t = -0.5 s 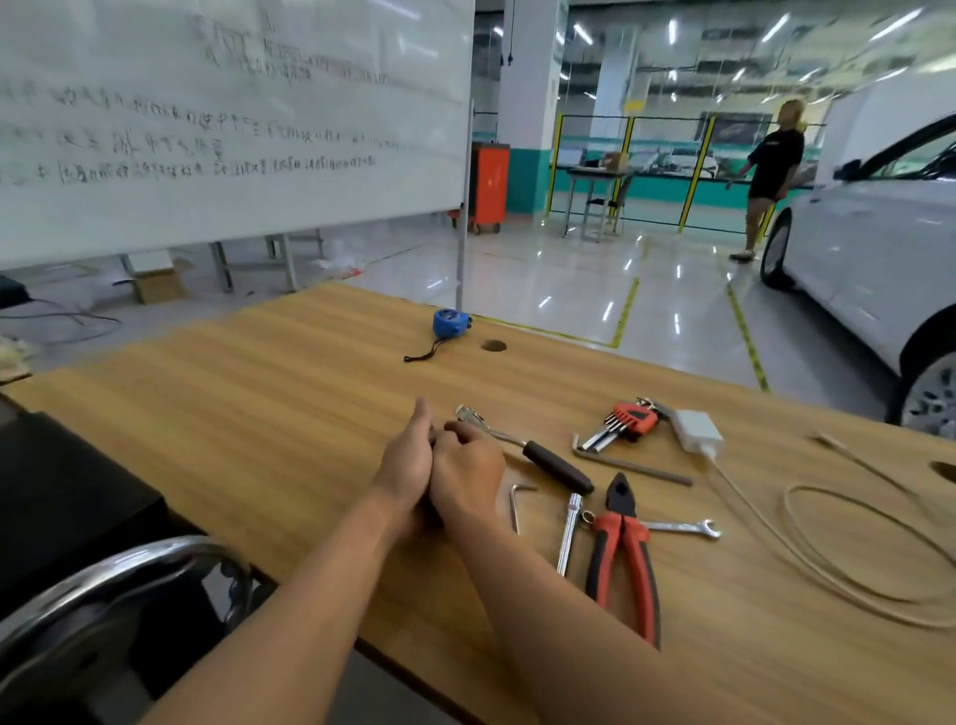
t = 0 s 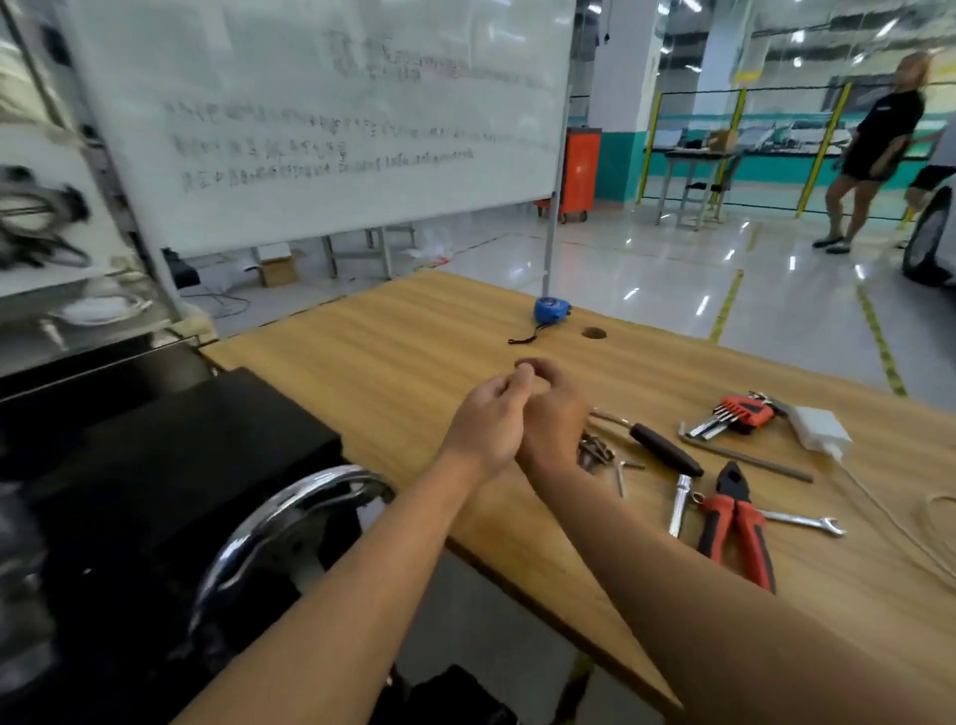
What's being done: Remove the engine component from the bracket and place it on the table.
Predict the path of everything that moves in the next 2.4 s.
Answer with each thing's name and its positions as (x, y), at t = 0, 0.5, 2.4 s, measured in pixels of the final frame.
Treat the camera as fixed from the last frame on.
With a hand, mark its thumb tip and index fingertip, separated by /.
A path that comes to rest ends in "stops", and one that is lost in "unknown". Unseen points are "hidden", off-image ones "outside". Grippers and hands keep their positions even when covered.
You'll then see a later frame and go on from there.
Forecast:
gray metal engine camshaft cover: (18, 576) (18, 576) outside
right hand: (514, 381)/(509, 362) outside outside/(138, 193)

